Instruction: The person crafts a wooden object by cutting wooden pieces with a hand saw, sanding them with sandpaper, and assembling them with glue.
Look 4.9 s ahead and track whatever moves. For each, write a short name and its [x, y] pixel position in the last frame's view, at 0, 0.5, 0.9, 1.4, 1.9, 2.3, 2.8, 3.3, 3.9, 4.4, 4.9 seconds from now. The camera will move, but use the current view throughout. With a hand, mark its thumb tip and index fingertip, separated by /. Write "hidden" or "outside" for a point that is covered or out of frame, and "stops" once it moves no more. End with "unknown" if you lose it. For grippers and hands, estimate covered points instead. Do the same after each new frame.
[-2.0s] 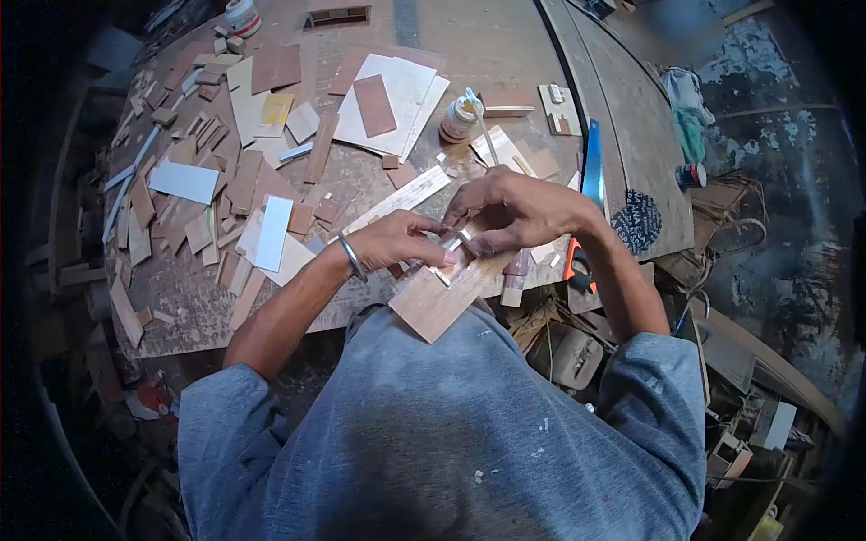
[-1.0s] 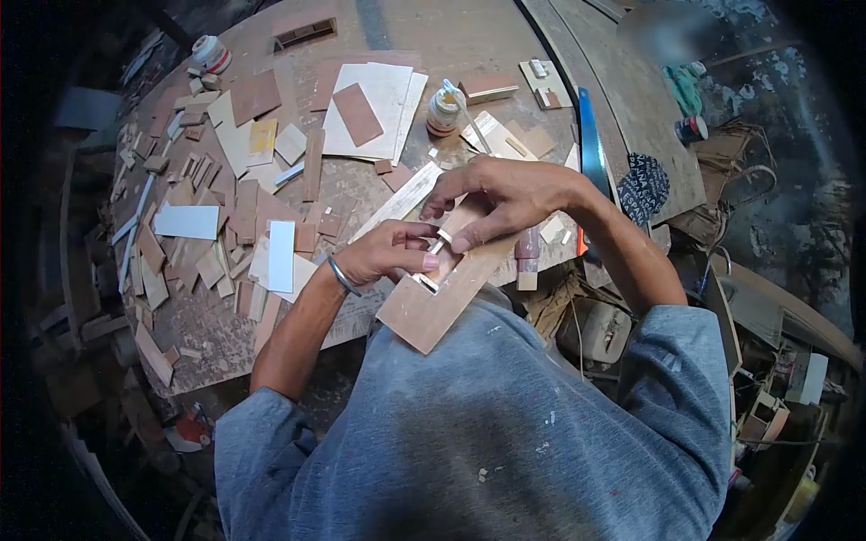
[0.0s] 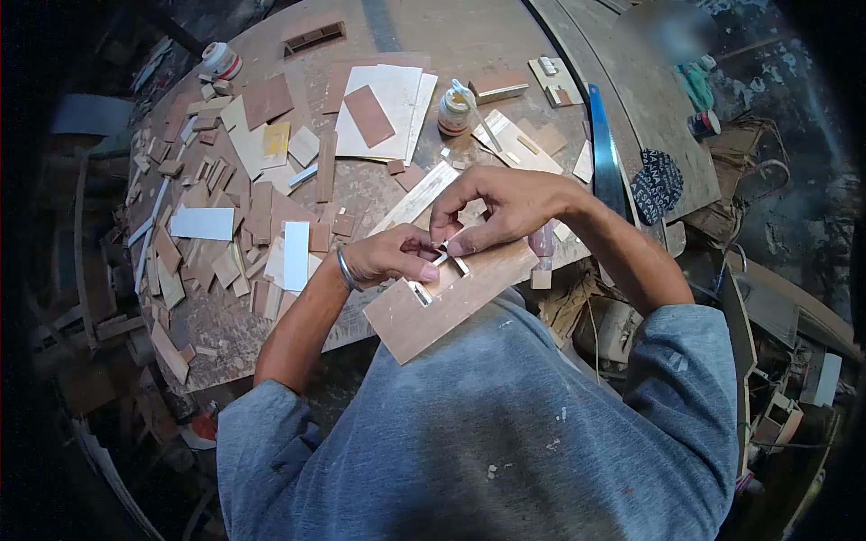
wooden box assembly with rectangular cutout: [448, 293] [449, 291] [457, 246] [462, 226] [459, 227] [470, 232] [468, 239] [481, 257] [474, 239] [471, 234] [462, 224]
small pale wood strip: [451, 256] [453, 255] [450, 221] [449, 218] [449, 215] [448, 212] [461, 213] [464, 203] [468, 192] [456, 207] [454, 206]
left hand: [432, 274]/[452, 262] [431, 273]/[449, 258] [436, 243]/[441, 217] [457, 234]/[438, 209] [454, 236]/[445, 216] [453, 237]/[449, 212] [469, 240]/[460, 227] [466, 234]/[475, 245] [457, 229]/[464, 235] [458, 229]/[458, 218] [460, 233]/[438, 204]
right hand: [457, 255]/[444, 245] [457, 254]/[434, 237] [496, 161]/[493, 122] [467, 226]/[468, 210] [471, 226]/[462, 212] [468, 225]/[467, 207] [476, 224]/[472, 212] [478, 220]/[460, 202] [484, 196]/[484, 187] [478, 217]/[471, 208] [482, 214]/[471, 205]

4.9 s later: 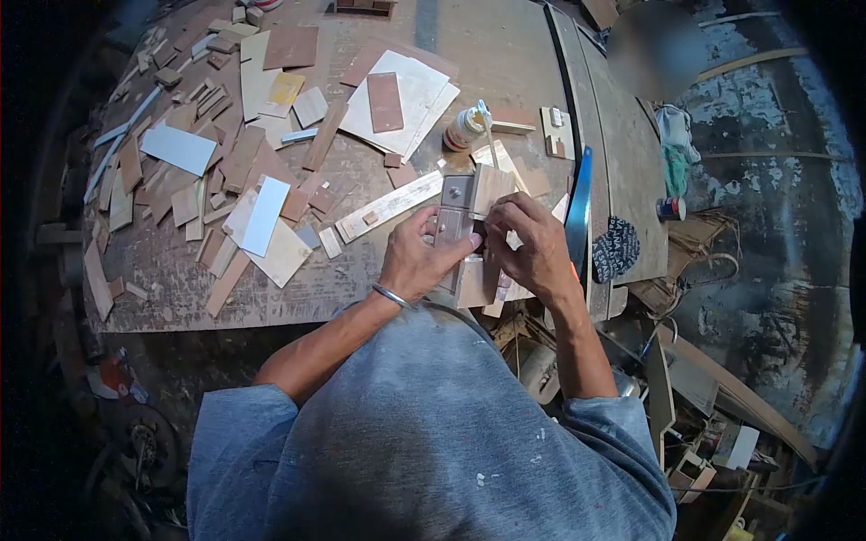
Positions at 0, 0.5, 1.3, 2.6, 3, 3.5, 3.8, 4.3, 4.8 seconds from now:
wooden box assembly with rectangular cutout: [472, 235] [478, 234] [484, 239] [485, 252] [488, 244] [488, 240] [491, 239] [492, 247] [493, 246]
small pale wood strip: [478, 216] [498, 218] [531, 221] [483, 218] [591, 198] [561, 221] hidden hidden hidden
left hand: [473, 242]/[452, 210] [478, 239]/[462, 217] [474, 234]/[467, 220] [480, 239]/[473, 242] [473, 231]/[479, 237] [475, 232]/[473, 216] stops
right hand: [498, 232]/[495, 221] [496, 225]/[495, 210] [516, 224]/[519, 204] [494, 226]/[499, 219] [593, 201]/[601, 179] [564, 226]/[568, 210] [538, 221]/[524, 214] [507, 228]/[487, 221] [511, 226]/[488, 225]

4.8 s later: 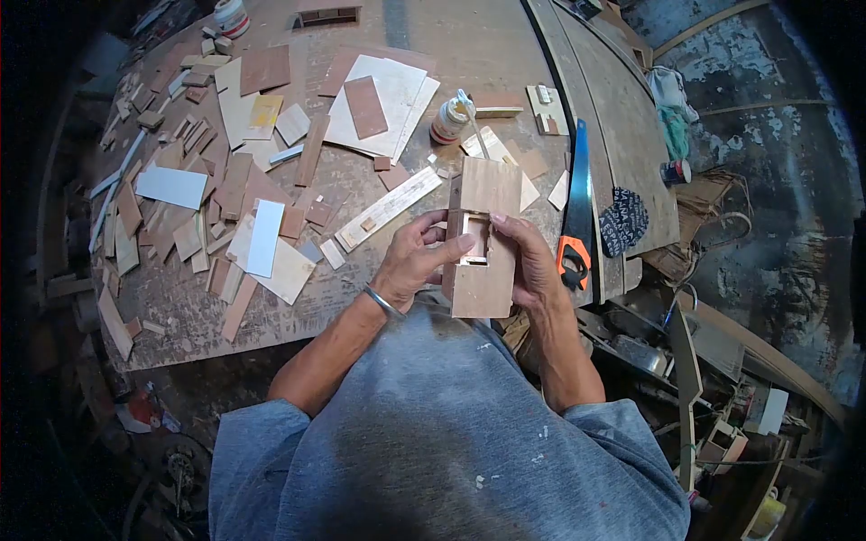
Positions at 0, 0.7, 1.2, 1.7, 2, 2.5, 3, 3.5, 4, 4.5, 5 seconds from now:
small pale wood strip: hidden [553, 212] [457, 208] [460, 208] [464, 209] [474, 214] [465, 214] [473, 215] [497, 203] [538, 207] [541, 226]
left hand: [469, 241]/[461, 216] [460, 236]/[455, 211] [459, 231]/[457, 227] [460, 229]/[459, 225] [462, 234]/[461, 228] [467, 237]/[463, 228] [465, 237]/[460, 227] [470, 236]/[466, 235] [471, 242]/[461, 240] [476, 245]/[451, 217] [478, 246]/[459, 223]
right hand: [497, 217]/[476, 219] [551, 223]/[548, 198] [472, 218]/[469, 203] [472, 221]/[474, 211] [476, 221]/[479, 208] [484, 220]/[488, 211] [476, 230]/[478, 218] [481, 227]/[484, 217] [502, 209]/[504, 204] [544, 213]/[542, 191] [547, 232]/[547, 213]

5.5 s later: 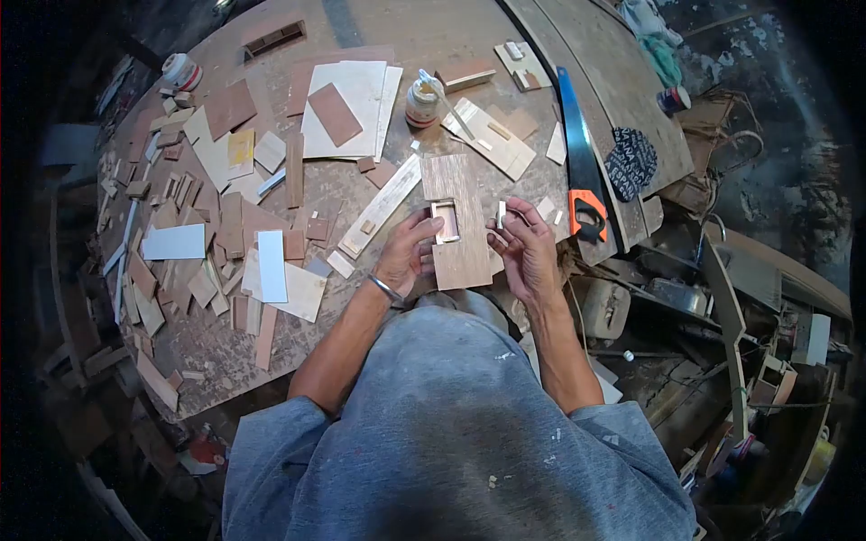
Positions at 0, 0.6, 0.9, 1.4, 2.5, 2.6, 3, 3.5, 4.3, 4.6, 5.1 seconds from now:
wooden box assembly with rectangular cutout: [455, 222] [437, 192] [462, 193] [463, 214] [455, 215] stops
small pale wood strip: [501, 214] [516, 230] [546, 246] [552, 273] [545, 244] [542, 237] [528, 224] hidden hidden hidden hidden
left hand: [438, 221]/[444, 210] [439, 214]/[416, 178] [458, 201]/[465, 172] [460, 223]/[479, 211] [489, 253]/[500, 231] [507, 266]/[519, 245] [512, 252]/[520, 231] stops
right hand: [506, 218]/[508, 202] [520, 232]/[520, 222] [549, 246]/[549, 237] [555, 276]/[556, 267] [547, 248]/[547, 240] [544, 240]/[545, 233] [530, 226]/[531, 223] [525, 232]/[525, 227] stops

